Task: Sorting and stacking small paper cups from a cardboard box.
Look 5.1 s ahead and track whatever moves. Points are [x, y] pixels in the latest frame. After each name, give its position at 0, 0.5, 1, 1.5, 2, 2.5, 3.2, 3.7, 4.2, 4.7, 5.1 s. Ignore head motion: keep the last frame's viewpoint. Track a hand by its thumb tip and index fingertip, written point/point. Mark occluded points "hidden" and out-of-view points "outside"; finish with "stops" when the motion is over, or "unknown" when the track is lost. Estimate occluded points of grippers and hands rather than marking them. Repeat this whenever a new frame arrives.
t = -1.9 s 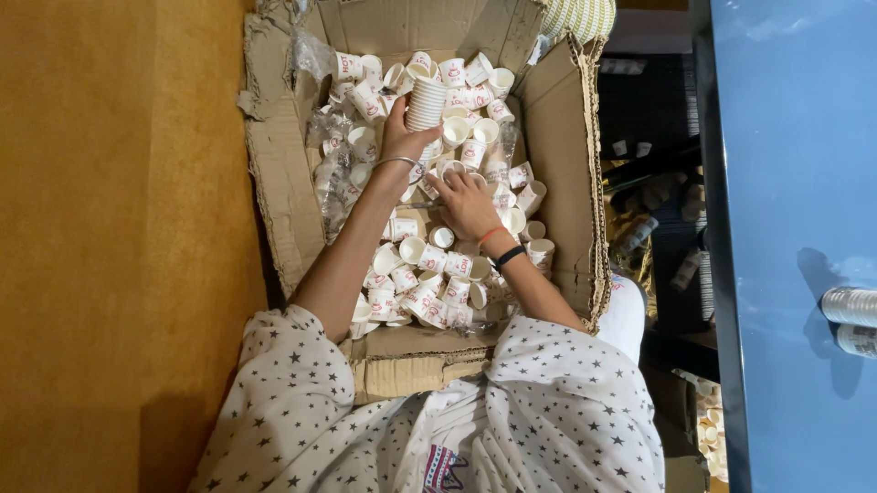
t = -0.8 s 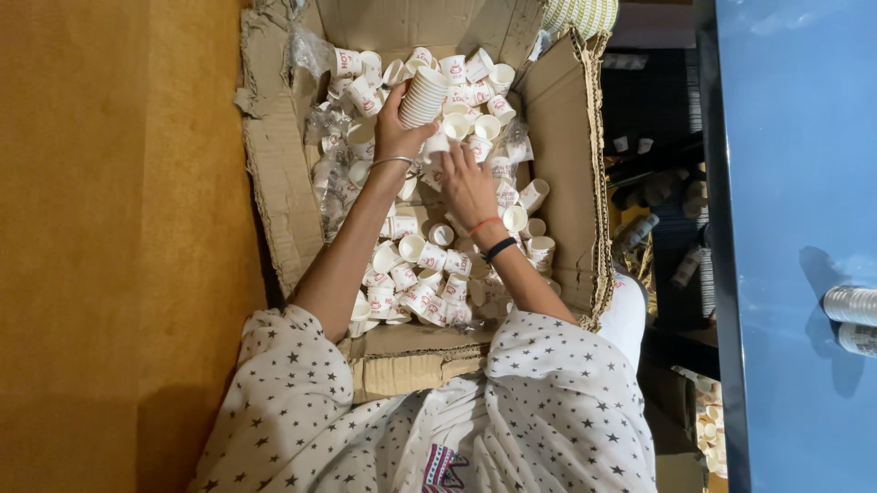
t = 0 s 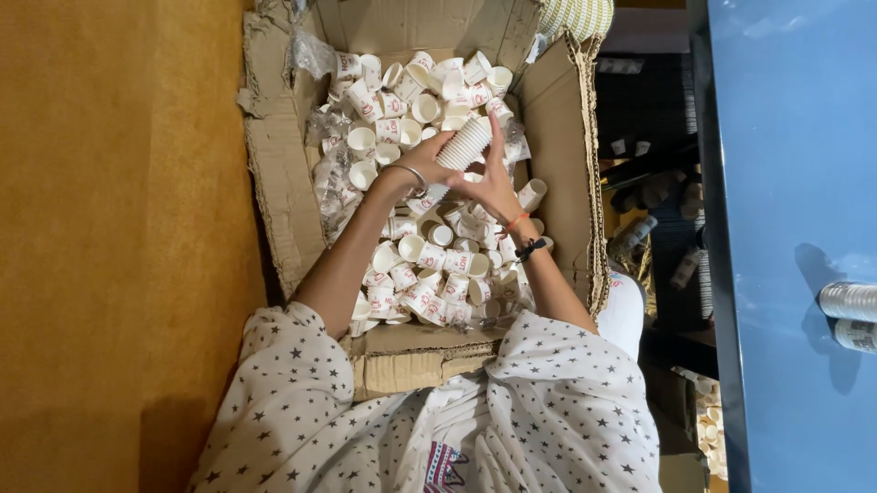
stack of white paper cups: [459, 151] [463, 157] [500, 123] [514, 190] [508, 198] [511, 181] [510, 190] [544, 184] [542, 185] [546, 188] [556, 184]
clear plastic sleeve: [332, 185] [332, 185] [331, 184] [440, 173] [459, 198] [463, 170] [462, 227] [445, 231] [426, 246] [445, 232] [467, 223]
left hand: [464, 178]/[461, 136] [452, 169]/[446, 154] [373, 186]/[359, 168] [431, 164]/[443, 148] [471, 175]/[465, 178] [448, 163]/[452, 119] [474, 206]/[484, 163] [475, 195]/[486, 175] [426, 228]/[426, 206] [454, 207]/[441, 203] [463, 166]/[462, 191]
right hand: [456, 169]/[488, 119] [438, 189]/[495, 110] [490, 126]/[539, 83] [535, 178]/[532, 155] [500, 212]/[549, 156] [480, 213]/[536, 167] [482, 220]/[554, 159] [508, 204]/[591, 165] [506, 206]/[587, 165] [510, 208]/[588, 170] [523, 200]/[608, 171]

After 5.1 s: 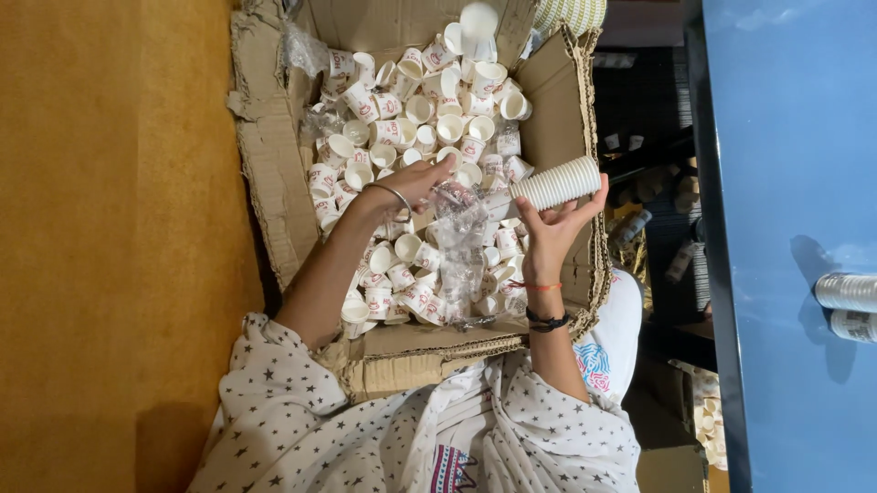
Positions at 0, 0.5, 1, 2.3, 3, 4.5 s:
stack of white paper cups: [552, 186] [576, 193] [524, 182] [504, 187] [511, 174] [510, 201]
clear plastic sleeve: [462, 226] [476, 173] [478, 177] [504, 187] [511, 174] [512, 206]
left hand: [458, 166]/[457, 192] [464, 184]/[474, 154] [470, 197]/[493, 166] [466, 198]/[502, 172] [505, 190]/[501, 137] [472, 164]/[467, 171]
right hand: [518, 202]/[604, 173] [529, 201]/[632, 192] [494, 200]/[556, 197] [475, 218]/[471, 200] [514, 185]/[512, 176] [482, 216]/[506, 183]

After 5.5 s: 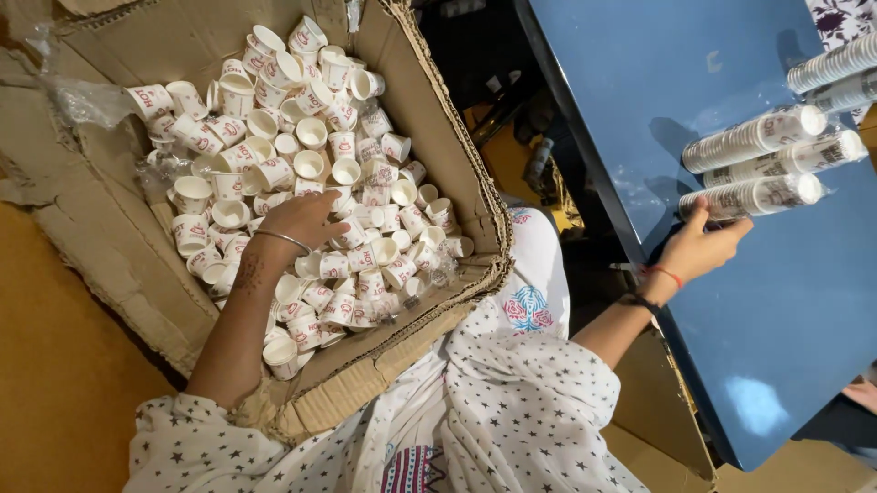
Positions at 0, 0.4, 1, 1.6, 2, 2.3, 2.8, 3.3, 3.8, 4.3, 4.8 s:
stack of white paper cups: [751, 197] [690, 210] [690, 210] [690, 210] [690, 210] [690, 210] [690, 210] hidden hidden hidden hidden
clear plastic sleeve: [751, 197] [690, 210] [690, 210] [690, 210] [690, 210] [690, 210] hidden hidden hidden hidden hidden
stack of white paper cups: hidden hidden hidden hidden [345, 210] [335, 205] [325, 196] [297, 190] [299, 188] [290, 173] [304, 191]
clear plastic sleeve: [422, 285] [422, 285] [422, 285] [373, 305] [341, 307] [339, 315] [323, 187] stops
left hand: [344, 229]/[332, 198] [343, 228]/[331, 197] [340, 223]/[326, 198] [340, 223]/[324, 205] [339, 221]/[324, 203] [342, 214]/[322, 200] [321, 211]/[309, 200] [302, 194]/[277, 185] [310, 194]/[281, 184] [303, 165]/[281, 165] [304, 187]/[282, 180]
right hand: [700, 201]/[737, 205] [677, 221]/[699, 233] [417, 250]/[403, 206] [400, 298]/[373, 239] [368, 262]/[352, 235] [361, 270]/[354, 262] [379, 168]/[375, 129] [316, 331]/[260, 301] [328, 258]/[299, 249] [320, 219]/[316, 190] [307, 235]/[304, 230]

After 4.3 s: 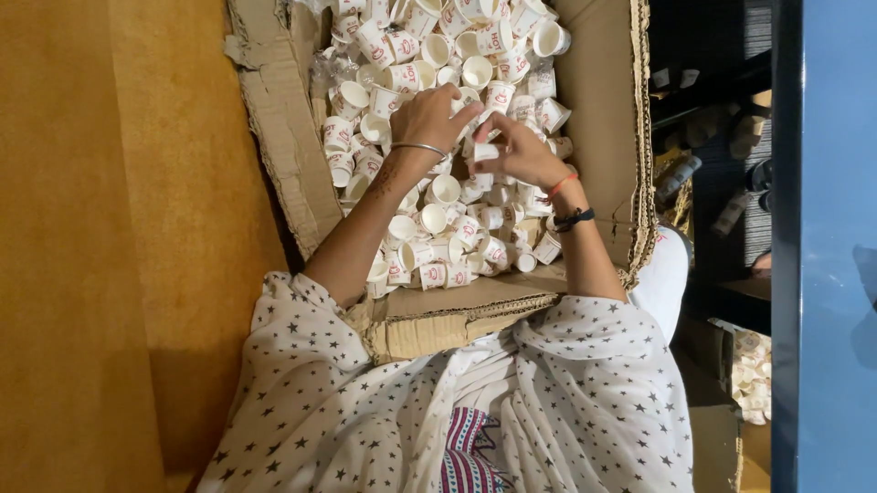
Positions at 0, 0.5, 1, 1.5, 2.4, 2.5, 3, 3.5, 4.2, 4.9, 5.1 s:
stack of white paper cups: [463, 110] [464, 132] [451, 139] [453, 139] [482, 122] [485, 111] [484, 131] [486, 106] [473, 112] stops
left hand: [480, 106]/[456, 99] [467, 128]/[448, 114] [442, 176]/[447, 160] [441, 160]/[437, 145] [484, 133]/[499, 90] [490, 124]/[497, 77] [507, 121]/[508, 112] [506, 134]/[503, 83] [486, 129]/[469, 93] stops
right hand: [473, 165]/[479, 134] [451, 176]/[448, 170] [453, 210]/[434, 200] [441, 215]/[443, 205] [463, 159]/[485, 97] [468, 151]/[492, 86] [454, 163]/[480, 110] [510, 108]/[500, 107] [510, 221]/[513, 221] [489, 232]/[485, 222] [487, 232]/[492, 229]

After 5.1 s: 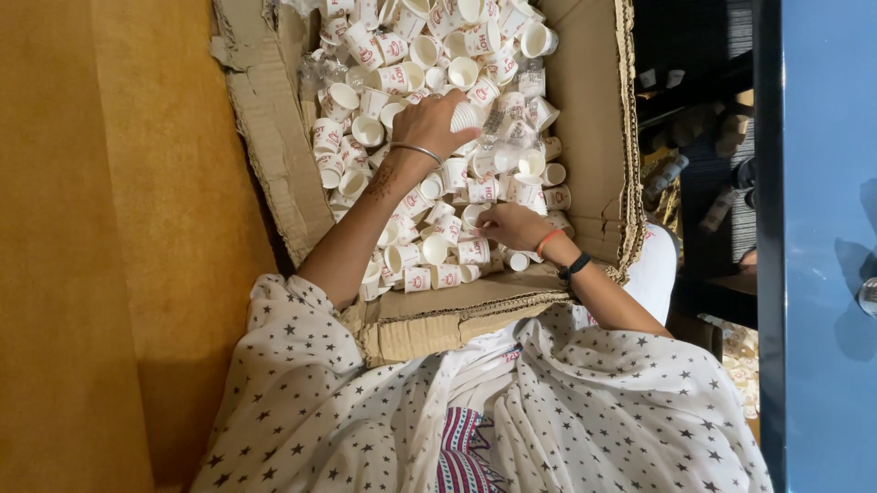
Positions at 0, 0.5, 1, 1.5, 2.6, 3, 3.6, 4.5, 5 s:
stack of white paper cups: [466, 116] [469, 117] [467, 121] [466, 123] [465, 124] [465, 126] [458, 160] [470, 136] [471, 152]
short stack of paper cups: [476, 218] [468, 221] [465, 243] [463, 217] [479, 215] [469, 215] [500, 171] hidden hidden
left hand: [477, 135]/[460, 101] [479, 138]/[461, 102] [477, 140]/[460, 104] [477, 143]/[461, 105] [475, 143]/[459, 106] [477, 145]/[459, 107] [459, 187]/[455, 146] [477, 156]/[463, 121] [474, 172]/[461, 140]
right hand: [477, 234]/[482, 231] [472, 233]/[471, 228] [476, 260]/[488, 249] [471, 218]/[478, 223] [491, 220]/[501, 220] [478, 233]/[472, 226] [508, 185]/[510, 179] [488, 231]/[482, 218] [462, 240]/[441, 230]

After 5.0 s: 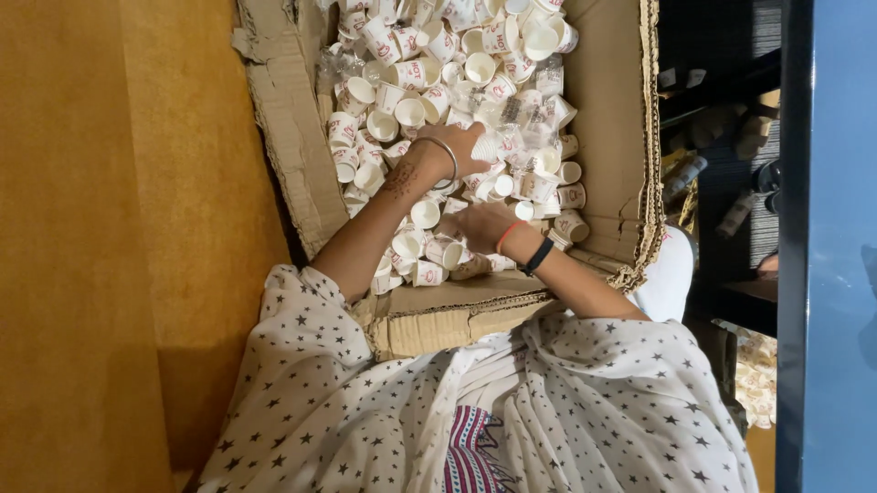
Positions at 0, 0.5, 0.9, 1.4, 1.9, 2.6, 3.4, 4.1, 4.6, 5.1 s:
stack of white paper cups: [482, 148] [473, 166] [466, 152] [481, 139] [489, 85] [528, 106] [544, 128] [519, 183] [524, 185] [532, 172]
clear plastic sleeve: [525, 126] [525, 126] [525, 126] [525, 126] [543, 124] [517, 147] [488, 172] [477, 232] [470, 221] [470, 214]
left hand: [485, 168]/[472, 135] [469, 183]/[460, 151] [470, 174]/[459, 137] [498, 151]/[494, 106] [501, 102]/[485, 47] [533, 138]/[521, 76] [516, 79]/[520, 99] [489, 174]/[497, 172] [498, 165]/[508, 160] [503, 159]/[517, 149]
right hand: [471, 236]/[450, 226] [465, 226]/[466, 223] [486, 168]/[486, 187] [515, 143]/[510, 148] [533, 147]/[557, 113] [487, 161]/[576, 76] [532, 164]/[562, 61] [531, 217]/[502, 123] [531, 222]/[499, 128] [530, 209]/[512, 112]

